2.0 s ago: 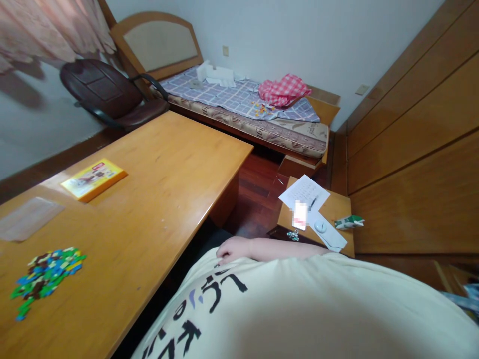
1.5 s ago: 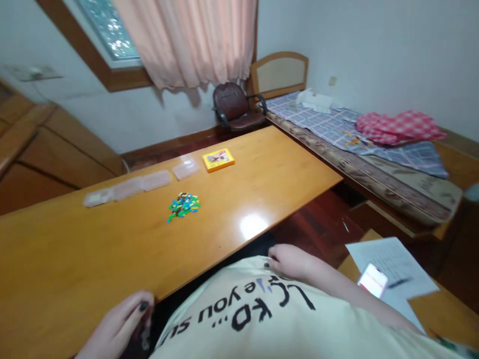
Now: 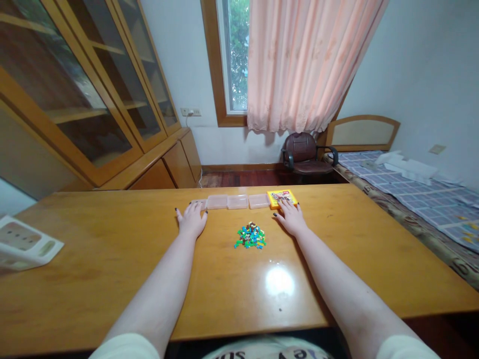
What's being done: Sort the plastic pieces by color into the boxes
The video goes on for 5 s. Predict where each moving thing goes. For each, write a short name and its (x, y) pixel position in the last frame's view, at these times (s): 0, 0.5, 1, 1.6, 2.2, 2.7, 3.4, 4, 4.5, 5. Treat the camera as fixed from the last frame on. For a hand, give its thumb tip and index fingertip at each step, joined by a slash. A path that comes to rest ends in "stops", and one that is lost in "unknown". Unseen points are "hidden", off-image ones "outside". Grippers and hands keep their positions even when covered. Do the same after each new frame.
left hand: (205, 211)/(203, 202) (212, 213)/(207, 200) (212, 214)/(211, 202) (213, 213)/(209, 200) (226, 214)/(224, 202) (224, 213)/(221, 201) (219, 218)/(217, 207) (248, 255)/(235, 227) (241, 249)/(239, 230) (231, 223)/(237, 214)
right hand: (275, 213)/(278, 201) (275, 213)/(280, 201) (275, 213)/(279, 201) (276, 212)/(280, 201) (275, 213)/(278, 201) (273, 215)/(277, 200) (278, 213)/(281, 201) (260, 255)/(270, 225) (262, 248)/(269, 227) (265, 220)/(259, 216)

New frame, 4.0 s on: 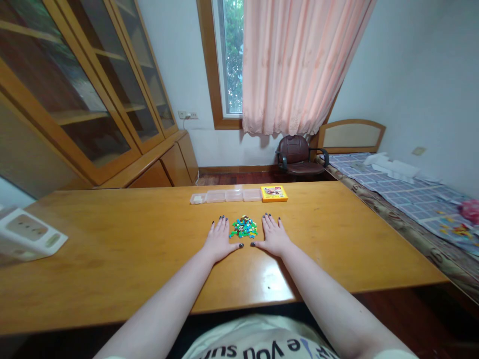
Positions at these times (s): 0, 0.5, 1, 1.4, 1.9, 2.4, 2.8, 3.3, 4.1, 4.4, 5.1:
left hand: (241, 245)/(230, 221) (235, 238)/(234, 223) (226, 216)/(232, 209) (237, 222)/(244, 216) (236, 220)/(241, 214) stops
right hand: (252, 244)/(262, 218) (254, 238)/(261, 220) (257, 214)/(252, 210) (254, 219)/(248, 219) (254, 216)/(250, 214) (254, 216)/(250, 214) (255, 217)/(249, 217) (258, 214)/(254, 215) (253, 218)/(247, 217) stops

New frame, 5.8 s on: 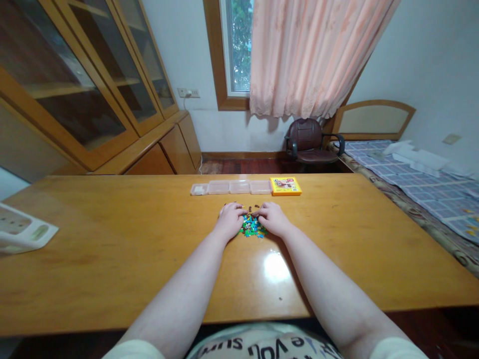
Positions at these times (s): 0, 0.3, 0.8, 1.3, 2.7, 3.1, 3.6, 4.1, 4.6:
right hand: (259, 217)/(253, 216) (259, 216)/(254, 215) (260, 217)/(254, 218) (260, 216)/(253, 213) (261, 210)/(258, 215) (262, 208)/(261, 217) (264, 208)/(263, 218) (260, 211)/(259, 219) (260, 212)/(258, 219)

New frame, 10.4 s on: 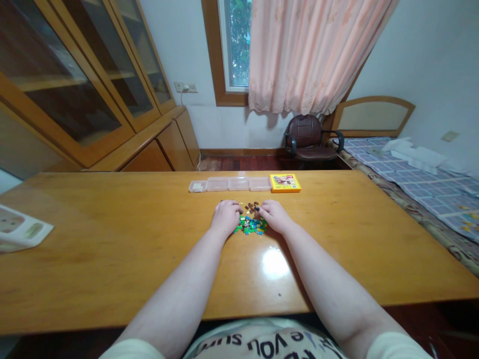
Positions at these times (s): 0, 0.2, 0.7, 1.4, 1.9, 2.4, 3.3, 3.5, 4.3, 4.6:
left hand: (237, 212)/(244, 213) (238, 211)/(246, 213) (242, 214)/(250, 213) (241, 214)/(247, 217) (244, 216)/(249, 220) (243, 215)/(246, 221) (240, 214)/(246, 214) (239, 212)/(244, 215) (239, 217)/(244, 218) (248, 224)/(255, 220)
right hand: (257, 209)/(258, 218) (251, 215)/(253, 221) (254, 211)/(257, 218) (252, 216)/(256, 222) (253, 216)/(254, 223) (251, 218)/(255, 225) (252, 214)/(254, 219) (252, 213)/(254, 217) (253, 214)/(256, 222) (266, 201)/(264, 211)

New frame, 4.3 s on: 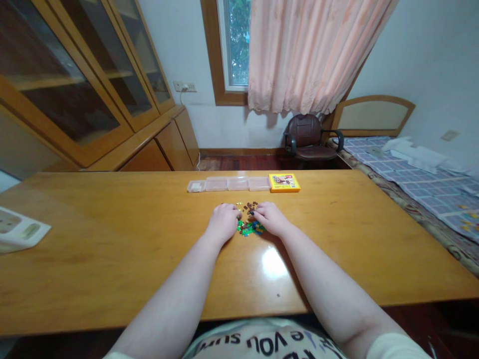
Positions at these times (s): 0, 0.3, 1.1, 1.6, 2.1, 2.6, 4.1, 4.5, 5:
left hand: (238, 217)/(243, 218) (247, 224)/(254, 220) (246, 222)/(241, 205) (244, 216)/(241, 204) (244, 217)/(244, 206) (246, 219)/(251, 215) (235, 227)/(241, 224) (236, 230)/(238, 228) (234, 231)/(239, 229)
right hand: (252, 214)/(255, 222) (265, 201)/(263, 211) (262, 204)/(263, 213) (260, 207)/(262, 215) (258, 208)/(260, 216) (257, 209)/(260, 217) (252, 215)/(256, 221) (250, 220)/(246, 219) (248, 222)/(245, 220)

